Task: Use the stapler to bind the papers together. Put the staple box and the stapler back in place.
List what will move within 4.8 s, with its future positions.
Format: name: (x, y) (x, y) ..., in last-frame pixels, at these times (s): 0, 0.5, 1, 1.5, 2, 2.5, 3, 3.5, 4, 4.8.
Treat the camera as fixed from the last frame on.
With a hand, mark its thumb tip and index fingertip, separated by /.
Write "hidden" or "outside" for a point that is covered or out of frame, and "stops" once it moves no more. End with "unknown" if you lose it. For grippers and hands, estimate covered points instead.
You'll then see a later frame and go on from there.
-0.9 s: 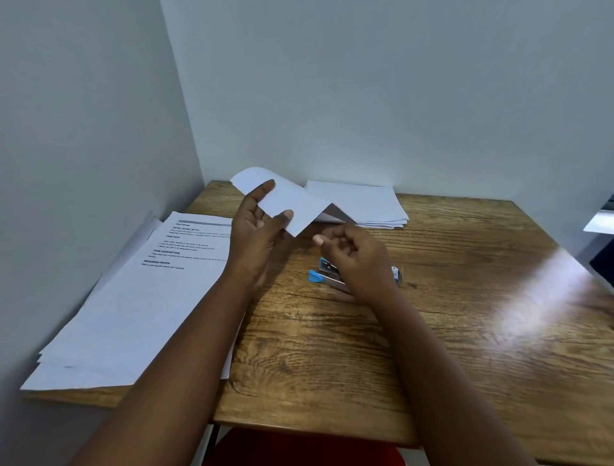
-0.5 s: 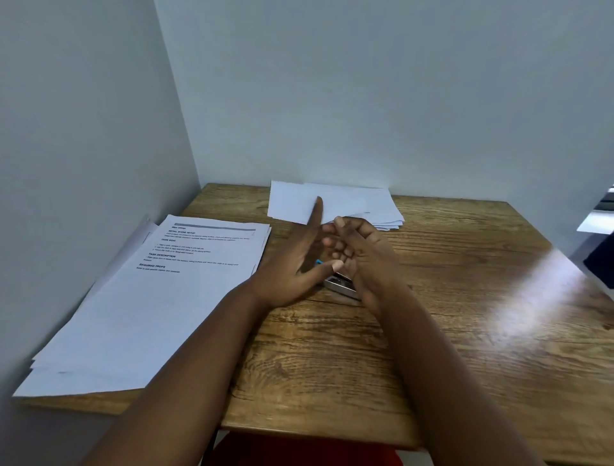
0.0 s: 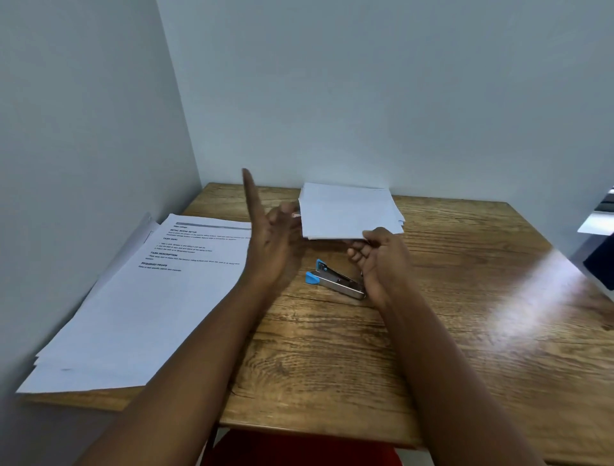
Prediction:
folded white stapled paper: (349, 216) (313, 218) (342, 209) (346, 205) stops
small blue staple box: (383, 271) (383, 271) (383, 271) (383, 271) (383, 271) (383, 271) (397, 280) (393, 280) (423, 236) (458, 213)
left hand: (287, 199)/(245, 170) (277, 229)/(259, 208) (313, 240)/(293, 206) (326, 234)/(307, 205) (326, 230)/(310, 211) (336, 222)/(326, 217) (391, 285)/(377, 262) (389, 285)/(383, 265) (405, 248)/(410, 243) (453, 226)/(458, 220)
right hand: (361, 235)/(362, 228) (364, 226)/(388, 223) (376, 226)/(380, 211) (380, 231)/(386, 209) (388, 222)/(391, 211) (382, 242)/(389, 228) (411, 264)/(408, 269) (400, 275)/(400, 273) (423, 244)/(431, 240) unknown

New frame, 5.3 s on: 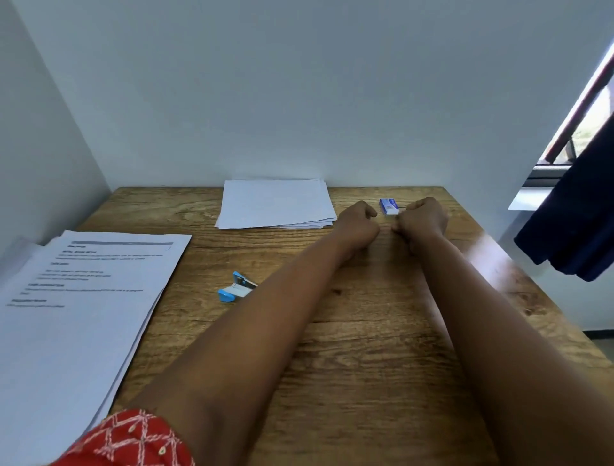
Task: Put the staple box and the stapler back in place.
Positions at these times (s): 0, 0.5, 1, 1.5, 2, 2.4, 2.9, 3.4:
silver stapler with blue tips: (239, 289) (239, 289) (277, 271) (313, 254) (421, 235) (423, 218) (415, 208) (411, 205)
left hand: (369, 228)/(376, 215) (310, 258)/(316, 250) (258, 293)/(250, 265) (322, 262)/(319, 238) (418, 244)/(429, 240) (416, 238)/(426, 221) (405, 223)/(410, 216) (394, 222)/(406, 190)
right hand: (404, 218)/(410, 208) (321, 261)/(326, 260) (276, 299)/(274, 296) (339, 270)/(339, 273) (440, 253)/(440, 260) (426, 225)/(434, 226) (429, 215)/(424, 215) (403, 213)/(427, 212)

